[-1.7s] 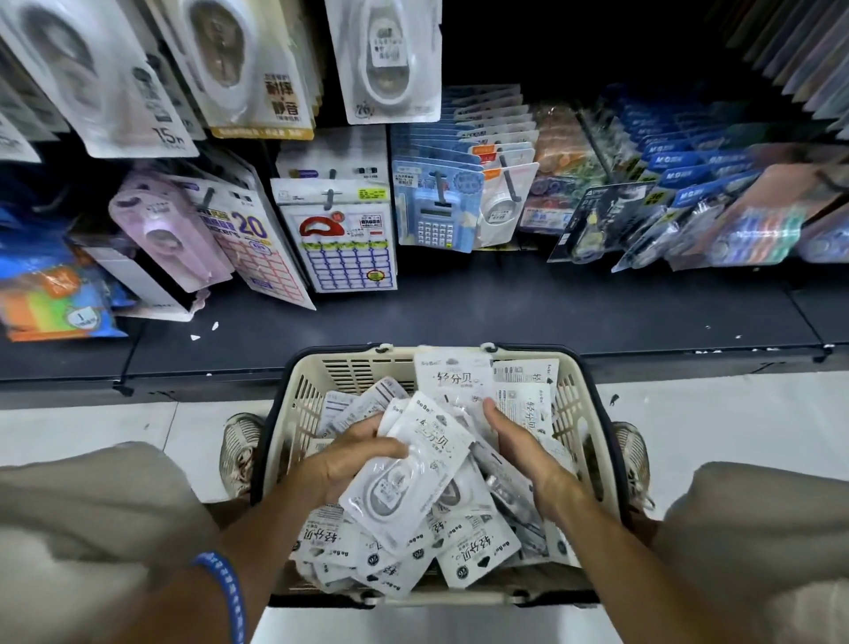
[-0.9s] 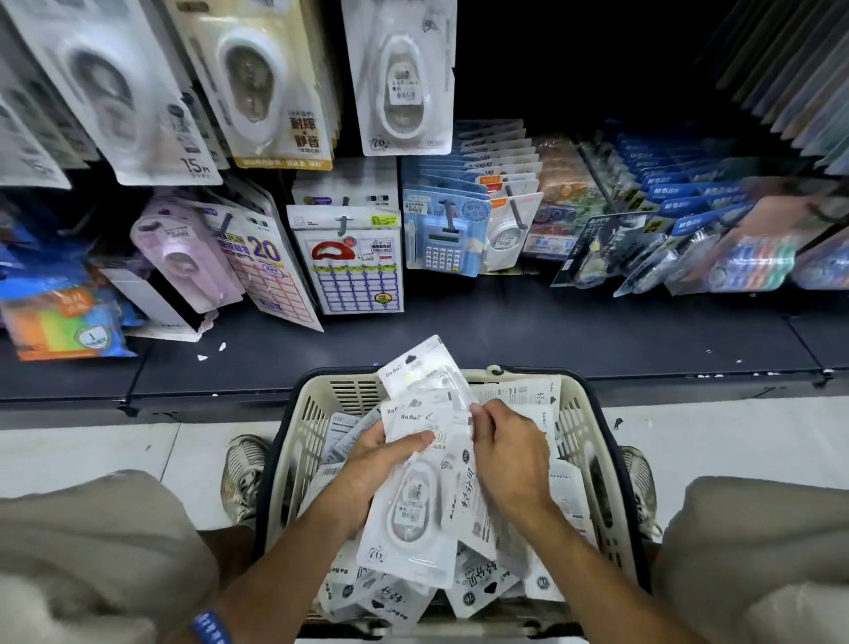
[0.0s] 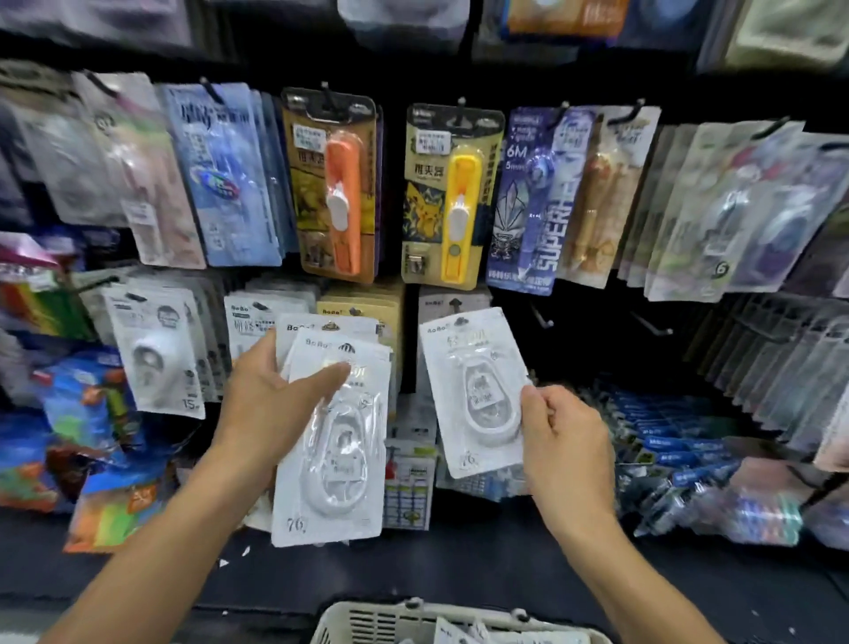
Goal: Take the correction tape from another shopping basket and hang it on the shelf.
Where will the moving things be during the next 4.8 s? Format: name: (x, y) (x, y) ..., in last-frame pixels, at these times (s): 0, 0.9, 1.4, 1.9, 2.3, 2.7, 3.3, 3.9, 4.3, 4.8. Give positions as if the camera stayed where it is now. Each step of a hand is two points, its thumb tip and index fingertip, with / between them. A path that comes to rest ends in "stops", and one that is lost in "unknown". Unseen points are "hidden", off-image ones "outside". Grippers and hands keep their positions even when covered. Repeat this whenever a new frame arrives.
white correction tape pack: (333, 438) (479, 359) (474, 394) (472, 350) hidden hidden hidden hidden hidden hidden
white correction tape pack: (326, 325) (432, 455) (354, 385) (417, 416) (450, 373) hidden hidden hidden hidden hidden
white correction tape pack: hidden (382, 326) (308, 274) (356, 461) (339, 370) (460, 396) (450, 380) (448, 390) stops
left hand: (351, 356)/(333, 337) (436, 418)/(422, 358) (363, 352)/(322, 307) (423, 387)/(395, 349) (363, 351)/(347, 329) (412, 368)/(401, 355) (425, 403)/(417, 381) outside outside outside
right hand: (530, 381)/(533, 433) (491, 379)/(491, 385) (486, 403)/(487, 393) (439, 402)/(444, 398) (471, 406)/(508, 376) (455, 388)/(474, 352) (449, 427)/(487, 377) outside outside outside

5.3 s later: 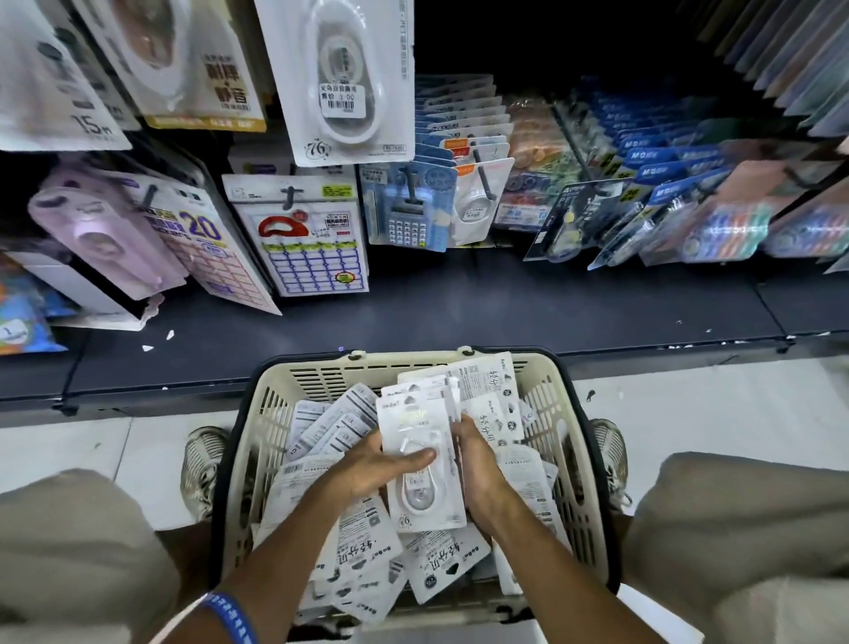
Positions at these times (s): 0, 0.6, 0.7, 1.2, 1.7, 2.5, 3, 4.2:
white correction tape pack: hidden hidden hidden hidden hidden (513, 470) (521, 501) outside
white correction tape pack: hidden hidden hidden (506, 474) (536, 436) (402, 459) (412, 454) outside
white correction tape pack: (421, 458) (414, 461) (414, 469) (380, 460) (386, 468) hidden hidden hidden
left hand: (438, 458)/(422, 430) (436, 454)/(426, 429) (439, 457)/(432, 435) (403, 445)/(391, 427) (406, 442)/(391, 428) (413, 452)/(398, 428) (434, 450)/(411, 397) outside
right hand: (452, 424)/(420, 421) (463, 450)/(458, 399) (465, 430)/(459, 413) (507, 431)/(520, 430) (540, 409)/(573, 409) (461, 518)/(503, 448) (498, 465)/(524, 481) outside

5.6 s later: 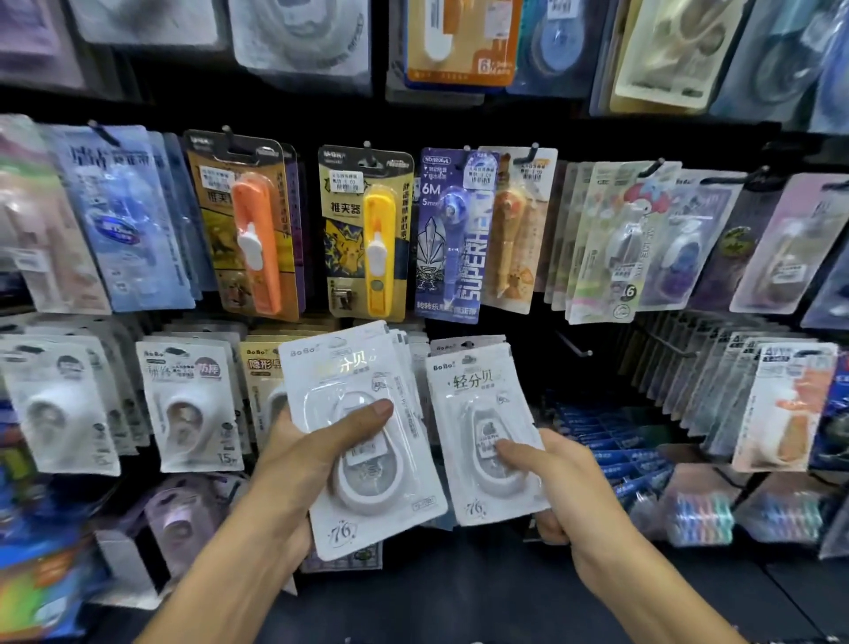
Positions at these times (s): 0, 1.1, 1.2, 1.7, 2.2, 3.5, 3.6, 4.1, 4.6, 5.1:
white correction tape pack: (486, 433) (478, 400) (478, 400) hidden hidden hidden hidden hidden hidden hidden
white correction tape pack: (362, 441) (372, 441) (378, 444) (468, 413) (477, 399) hidden hidden hidden hidden hidden
white correction tape pack: hidden hidden hidden (401, 463) (390, 435) (484, 433) (484, 433) (458, 367) stops
left hand: (393, 430)/(379, 387) (402, 430)/(377, 383) (419, 440)/(388, 389) (427, 452)/(405, 399) (412, 428)/(365, 377) (423, 439)/(409, 375) (420, 441)/(407, 373) (390, 480)/(410, 408) (402, 588)/(422, 534) outside
right hand: (501, 445)/(501, 450) (516, 442)/(530, 414) (485, 434)/(501, 403) (497, 412)/(511, 400) (475, 436)/(493, 409) (495, 429)/(508, 410) (500, 428)/(511, 416) (461, 381)/(464, 368) (514, 572)/(498, 555) outside

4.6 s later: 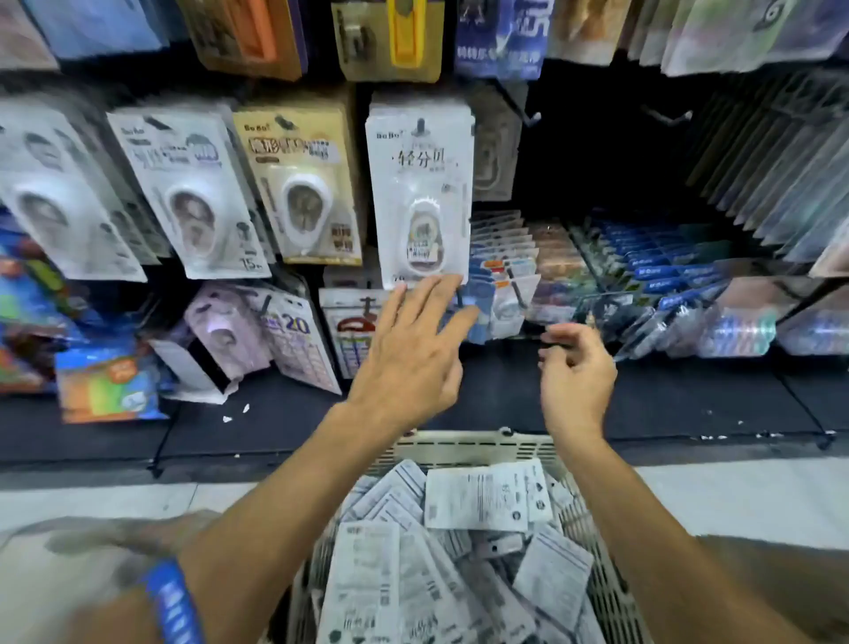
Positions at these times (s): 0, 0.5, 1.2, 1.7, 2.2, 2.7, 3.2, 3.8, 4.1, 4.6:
white correction tape pack: hidden hidden (438, 524) (449, 442) (574, 175) (574, 179) (567, 187) hidden hidden hidden
white correction tape pack: hidden hidden hidden (397, 472) (414, 227) (446, 153) (427, 150) (530, 140) (557, 185) (546, 80)
white correction tape pack: hidden hidden hidden hidden hidden hidden hidden (425, 187) (395, 165) (465, 214)
white correction tape pack: hidden hidden hidden hidden hidden hidden hidden (454, 320) (418, 305) (455, 342)
left hand: (443, 370)/(461, 325) (348, 546)/(370, 511) (367, 451)/(387, 473) (439, 465)/(430, 440) (450, 257)/(416, 194) (481, 178)/(439, 124) (458, 175)/(415, 122) (486, 179)/(436, 143) (425, 151)/(387, 124) (491, 181)/(464, 155)
right hand: (549, 362)/(537, 345) (512, 594)/(461, 538) (419, 477)/(423, 470) (439, 437)/(441, 420) (566, 186)/(564, 178) (569, 187)/(566, 196) (573, 194)/(564, 200) (543, 172)/(547, 181) (571, 208)/(571, 191) (497, 215)/(505, 207)

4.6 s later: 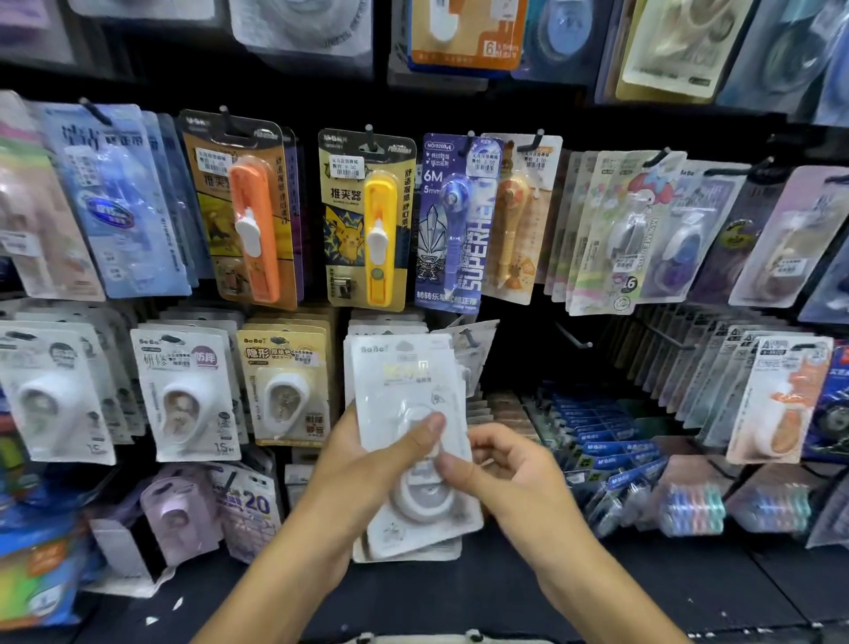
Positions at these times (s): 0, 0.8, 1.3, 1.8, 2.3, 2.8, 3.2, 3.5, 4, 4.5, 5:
white correction tape pack: (417, 445) (471, 369) hidden hidden hidden hidden hidden hidden hidden hidden hidden
white correction tape pack: (411, 554) (402, 432) (495, 402) (465, 401) stops
white correction tape pack with round logo: hidden hidden hidden hidden hidden hidden outside outside (476, 571) (541, 450) (625, 419)
white correction tape pack with round logo: hidden hidden hidden hidden hidden hidden hidden hidden (409, 512) (470, 436) (523, 461)
white correction tape pack with round logo: hidden hidden hidden hidden hidden hidden hidden hidden (381, 474) (411, 403) (441, 396)
left hand: (435, 426)/(417, 393) (412, 408)/(404, 388) (412, 425)/(394, 367) (426, 460)/(429, 436) outside outside outside outside (433, 520)/(404, 446) (477, 442)/(445, 386) (484, 445)/(456, 391)
right hand: (442, 450)/(451, 434) (449, 453)/(481, 409) (502, 398)/(508, 352) (505, 458)/(498, 436) outside outside outside (452, 612)/outside (465, 500)/(452, 454) (552, 402)/(516, 417) (626, 383)/(615, 390)

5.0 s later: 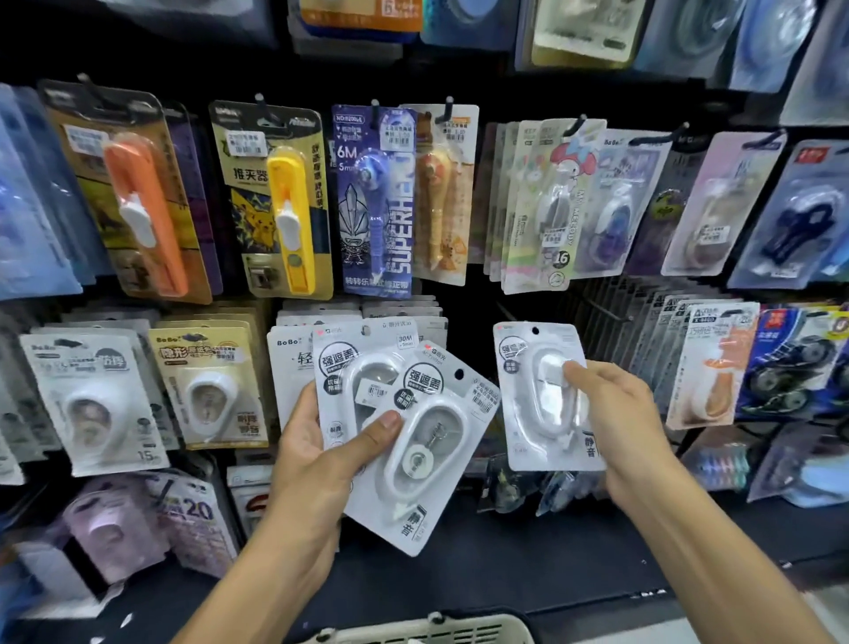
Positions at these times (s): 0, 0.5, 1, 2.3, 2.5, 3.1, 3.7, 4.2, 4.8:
white correction tape pack with round logo: (548, 396) (546, 391) (529, 384) (457, 314) (457, 314) (457, 314) hidden hidden hidden
white correction tape pack with round logo: (424, 447) (429, 401) (408, 409) (403, 403) (451, 377) (462, 335) (462, 335) (462, 335) hidden
white correction tape pack with round logo: (358, 385) (365, 367) (348, 372) (338, 374) (369, 397) (385, 404) (553, 393) (494, 347) (494, 347)
left hand: (403, 433)/(378, 378) (410, 393)/(378, 343) (387, 395)/(362, 355) (385, 399)/(359, 364) (390, 389)/(368, 357) (383, 377)/(376, 352) (372, 413)/(357, 347) (372, 433)/(363, 369) outside
right hand: (558, 359)/(547, 367) (565, 347)/(573, 349) (548, 359)/(550, 369) (419, 417)/(411, 407) (464, 395)/(459, 371) (504, 368)/(538, 342) (555, 385)/(546, 392) (530, 408)/(557, 391) outside

